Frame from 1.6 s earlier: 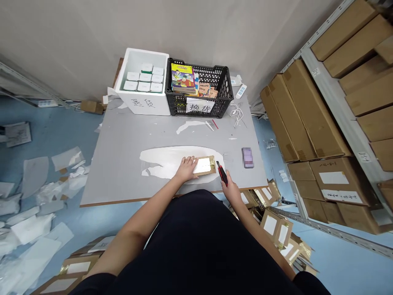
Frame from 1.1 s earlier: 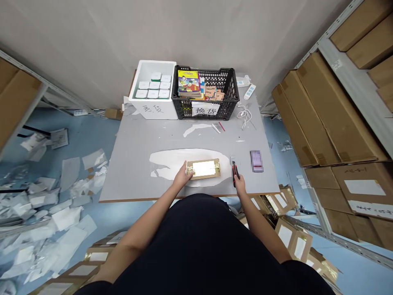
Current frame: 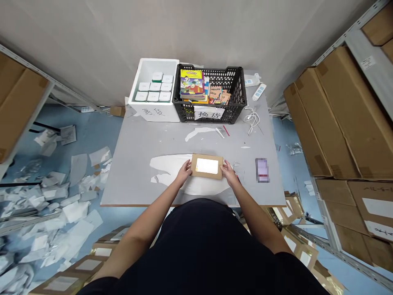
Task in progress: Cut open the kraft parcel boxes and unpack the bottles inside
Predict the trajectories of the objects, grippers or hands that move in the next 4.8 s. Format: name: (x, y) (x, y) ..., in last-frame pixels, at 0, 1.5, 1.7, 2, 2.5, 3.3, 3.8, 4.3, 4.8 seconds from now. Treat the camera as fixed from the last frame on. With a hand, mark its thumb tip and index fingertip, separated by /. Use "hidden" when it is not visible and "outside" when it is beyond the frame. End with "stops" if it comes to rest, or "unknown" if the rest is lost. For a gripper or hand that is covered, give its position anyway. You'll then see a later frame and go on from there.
small kraft parcel box: (207, 166) (205, 179) (205, 180) (204, 179) (204, 178) (204, 179) (205, 179) (206, 180) (209, 180)
red and black utility knife: hidden (237, 181) (235, 181) (216, 184) (202, 183) (209, 184) (227, 185) (235, 190) (239, 190)
left hand: (193, 169)/(190, 159) (196, 193)/(202, 187) (196, 195)/(202, 187) (198, 199)/(203, 189) (198, 198)/(203, 188) (198, 198)/(203, 188) (197, 198)/(203, 187) (199, 197)/(204, 186) (202, 192)/(206, 177)
right hand: (221, 165)/(224, 160) (238, 189)/(241, 185) (235, 186)/(236, 183) (222, 189)/(217, 179) (209, 185)/(200, 179) (218, 183)/(206, 180) (239, 186)/(224, 182) (249, 191)/(234, 185) (241, 197)/(240, 186)

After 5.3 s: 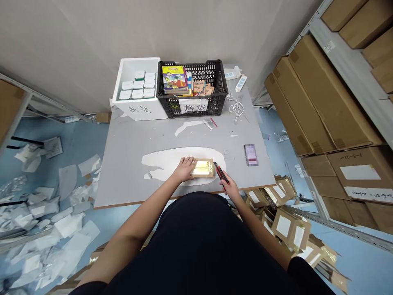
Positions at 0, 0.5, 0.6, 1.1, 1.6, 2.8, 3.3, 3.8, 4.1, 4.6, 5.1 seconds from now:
small kraft parcel box: (200, 168) (200, 167) (201, 167) (200, 166) (200, 166) (192, 163) (193, 163) (199, 166) stops
red and black utility knife: (221, 173) (220, 171) (220, 171) (220, 174) (223, 180) (198, 148) (212, 163) (219, 157) (221, 167) stops
left hand: (193, 178)/(197, 161) (194, 178)/(197, 160) (194, 178)/(197, 161) (194, 178)/(196, 160) (193, 178)/(197, 161) (192, 178)/(188, 167) (186, 163)/(184, 152) (190, 178)/(188, 160) (195, 177)/(196, 159) stops
right hand: (222, 181)/(223, 171) (222, 179)/(222, 169) (222, 179)/(222, 169) (224, 182)/(222, 172) (225, 188)/(223, 177) (199, 150)/(199, 148) (212, 168)/(212, 165) (220, 161)/(221, 157) (222, 174)/(222, 166) (225, 173)/(224, 165) (224, 176)/(223, 166)

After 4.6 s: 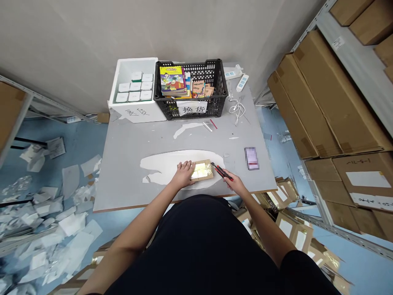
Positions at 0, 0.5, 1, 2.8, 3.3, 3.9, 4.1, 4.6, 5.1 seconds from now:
left hand: (193, 182)/(195, 164) (194, 182)/(195, 164) (194, 182)/(195, 164) (188, 183)/(194, 178) (190, 184)/(195, 178) (191, 182)/(194, 178) (190, 182)/(195, 178) (190, 182)/(195, 176) (190, 190)/(195, 185)
right hand: (224, 179)/(223, 170) (223, 183)/(222, 171) (224, 187)/(223, 174) unknown

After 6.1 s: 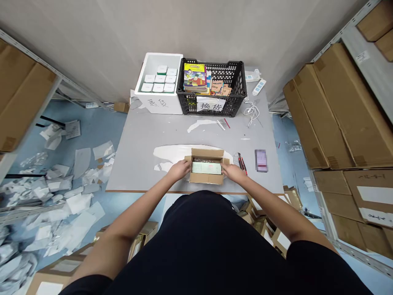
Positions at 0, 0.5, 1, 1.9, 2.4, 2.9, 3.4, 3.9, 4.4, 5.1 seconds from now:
small kraft parcel box: (206, 166) (208, 167) (208, 167) (206, 165) (205, 163) (206, 163) (207, 162) (207, 158) (202, 152) (207, 151)
green and white product carton: (206, 168) (202, 167) (203, 166) (204, 162) (204, 159) (205, 158) (206, 155) (207, 151) (220, 151) (197, 184)
left hand: (190, 169)/(192, 165) (192, 169)/(191, 164) (191, 168)/(188, 160) (189, 163)/(181, 154) (188, 160)/(183, 150) (188, 159)/(187, 149) (188, 155)/(188, 146) (189, 152)/(188, 144) (194, 160)/(190, 149) (200, 190)/(194, 174)
right hand: (223, 172)/(221, 168) (208, 170)/(210, 165) unknown

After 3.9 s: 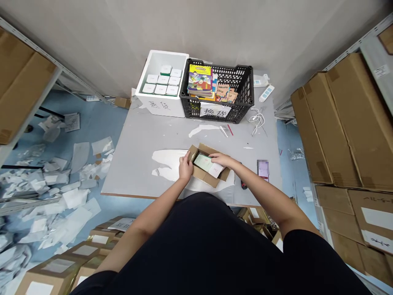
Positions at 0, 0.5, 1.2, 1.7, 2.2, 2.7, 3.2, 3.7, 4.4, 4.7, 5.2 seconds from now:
green and white product carton: (209, 166) (224, 171) (198, 202) (186, 194) (182, 194) (176, 194) (178, 194) (178, 191) (176, 193) (177, 191) (169, 180)
pink bottle with steel cap: hidden hidden hidden hidden hidden hidden hidden hidden (179, 193) (180, 192) (169, 186)
left hand: (190, 161)/(188, 152) (194, 172)/(190, 160) (198, 206)/(193, 190) (184, 200)/(185, 183) (184, 203)/(184, 179) (182, 201)/(182, 180) (182, 204)/(182, 181) (183, 196)/(181, 180) (171, 188)/(172, 190) (173, 188)/(173, 191) (165, 179)/(164, 181)
right hand: (211, 163)/(207, 158) (238, 169)/(231, 162) (208, 194)/(201, 193) (195, 195)/(196, 184) (188, 200)/(183, 189) (185, 201)/(173, 190) (185, 185)/(180, 174) (185, 188)/(182, 187) (183, 198)/(182, 191) (182, 195)/(180, 187) (173, 191)/(169, 177)

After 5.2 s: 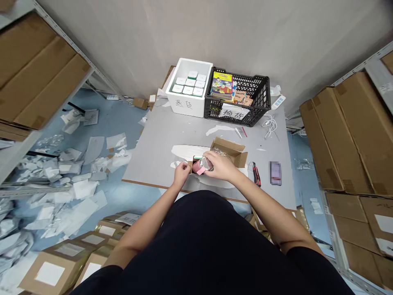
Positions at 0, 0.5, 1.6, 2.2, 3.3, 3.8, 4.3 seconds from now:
pink bottle with steel cap: (203, 166) (217, 164) (221, 168) (209, 172) (194, 171) (195, 160) (195, 163)
left hand: (190, 166)/(189, 169) (188, 165)/(184, 157) (216, 183)/(217, 166) (205, 185)/(209, 172) (189, 160)/(192, 158) stops
right hand: (206, 171)/(203, 160) (224, 160)/(227, 149) (239, 155)/(237, 146) (225, 161)/(221, 149) (201, 172)/(200, 160) (199, 164)/(200, 155) (191, 168)/(193, 159)

